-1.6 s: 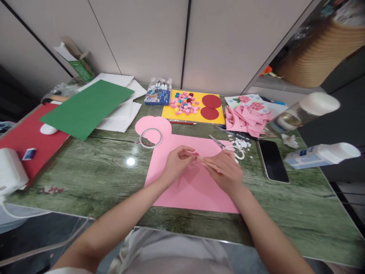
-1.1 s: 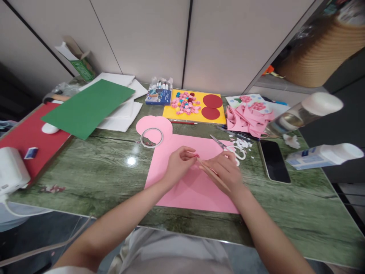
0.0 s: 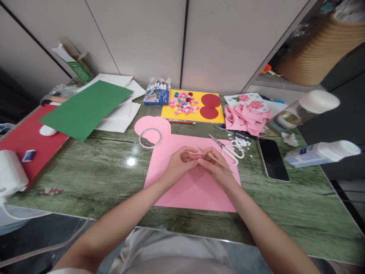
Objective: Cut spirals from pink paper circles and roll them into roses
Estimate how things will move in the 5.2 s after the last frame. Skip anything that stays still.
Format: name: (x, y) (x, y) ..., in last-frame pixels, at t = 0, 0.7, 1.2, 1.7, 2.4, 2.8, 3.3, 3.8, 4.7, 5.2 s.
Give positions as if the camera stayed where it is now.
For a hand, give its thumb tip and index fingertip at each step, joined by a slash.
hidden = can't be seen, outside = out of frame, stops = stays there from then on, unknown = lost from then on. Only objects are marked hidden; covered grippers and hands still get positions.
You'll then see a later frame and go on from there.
small rolled pink paper rose: (198, 158) (197, 155) (197, 157) (198, 159) (198, 158) (197, 158) (201, 156) (201, 158) (205, 162) (204, 161)
thin wooden stick: (212, 158) (218, 154) (218, 155) (217, 155) (213, 160) (214, 159) (215, 157) (215, 159) (221, 161) (219, 165)
left hand: (201, 161)/(197, 153) (197, 156)/(197, 153) (199, 160)/(197, 153) (201, 164)/(199, 155) (200, 161)/(197, 155) (200, 162)/(196, 154) (200, 160)/(200, 154) (201, 165)/(200, 156) (207, 168)/(205, 161) (202, 162)/(202, 160)
right hand: (200, 160)/(204, 158) (210, 150)/(209, 151) (209, 151)/(207, 152) (208, 152)/(206, 151) (199, 166)/(201, 157) (200, 166)/(202, 156) (206, 156)/(203, 154) (200, 160)/(204, 157) (203, 166)/(211, 159) (200, 168)/(207, 159)

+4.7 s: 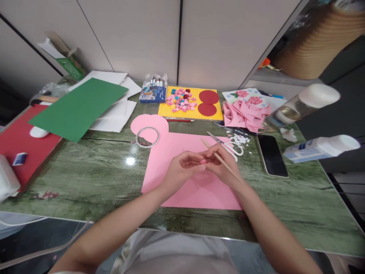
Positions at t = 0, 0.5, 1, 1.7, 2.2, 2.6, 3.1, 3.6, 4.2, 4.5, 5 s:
small rolled pink paper rose: (204, 161) (203, 160) (200, 158) (201, 159) (197, 154) (197, 155) (200, 159) (198, 154) stops
thin wooden stick: (220, 159) (218, 163) (217, 160) (220, 164) (212, 154) (213, 155) stops
left hand: (206, 168)/(204, 160) (200, 161)/(201, 158) (197, 160)/(198, 156) (195, 164)/(195, 156) (195, 156)/(198, 152) (195, 156)/(193, 149) (202, 163)/(196, 156) (196, 156)/(196, 153) (199, 162)/(197, 156) (199, 158)/(196, 153) (198, 159)/(196, 151)
right hand: (202, 165)/(210, 158) (199, 168)/(206, 158) (200, 163)/(204, 156) (201, 164)/(210, 160) (202, 151)/(202, 153) (205, 151)/(203, 152) (204, 151)/(202, 152) stops

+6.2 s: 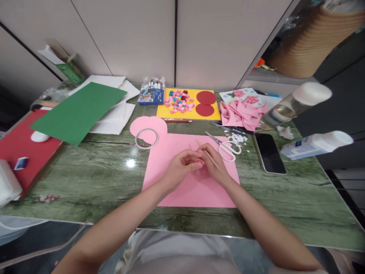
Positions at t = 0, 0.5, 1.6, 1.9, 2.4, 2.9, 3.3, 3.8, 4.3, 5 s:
small rolled pink paper rose: (200, 162) (201, 165) (199, 161) (195, 159) (191, 153) (183, 118) hidden hidden hidden hidden
thin wooden stick: (210, 157) (207, 157) (209, 158) hidden (293, 179) (293, 173) (206, 170) (185, 212) (172, 188) (163, 170)
left hand: (202, 165)/(201, 157) (201, 168)/(196, 162) (200, 164)/(196, 157) (198, 160)/(193, 156) (193, 155)/(187, 148) (188, 117)/(184, 113) (194, 101)/(191, 97) (197, 118)/(196, 110) (217, 124)/(216, 114) (152, 141)/(155, 138)
right hand: (201, 151)/(199, 154) (200, 152)/(198, 155) (199, 151)/(197, 155) (240, 158)/(232, 150) unknown

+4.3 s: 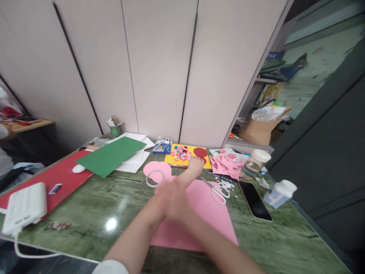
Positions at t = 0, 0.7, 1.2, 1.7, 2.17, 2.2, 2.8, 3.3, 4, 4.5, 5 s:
thin wooden stick: (182, 194) (174, 189) (201, 169) (207, 173) stops
white tape roll: (155, 178) (155, 175) (134, 179) (138, 180) stops
white-handled scissors: (216, 190) (216, 190) (216, 190) (214, 186) (216, 189) (216, 189) (213, 182) (215, 187) (208, 192) (240, 176) (223, 185)
pink paper circle: (153, 170) (153, 170) (153, 170) (155, 168) (158, 166) (161, 164) (181, 182) (193, 191) (185, 177) (228, 176) (201, 189)
left hand: (209, 169)/(207, 162) (163, 178)/(165, 177) (147, 175)/(149, 175) (165, 177)/(163, 170) (164, 168)/(165, 167) (164, 167)/(164, 166) (179, 171)/(179, 166) (192, 191)/(191, 179) (182, 181)/(180, 170) (187, 193)/(186, 177) (195, 195)/(193, 183)
right hand: (159, 198)/(156, 191) (179, 202)/(180, 203) (209, 176)/(211, 176) (214, 194)/(216, 188) (218, 193)/(220, 192) (219, 193)/(220, 193) (213, 191)/(212, 189) (204, 193)/(209, 190) (205, 196)/(211, 197) (237, 181)/(243, 179) (211, 193)/(217, 190)

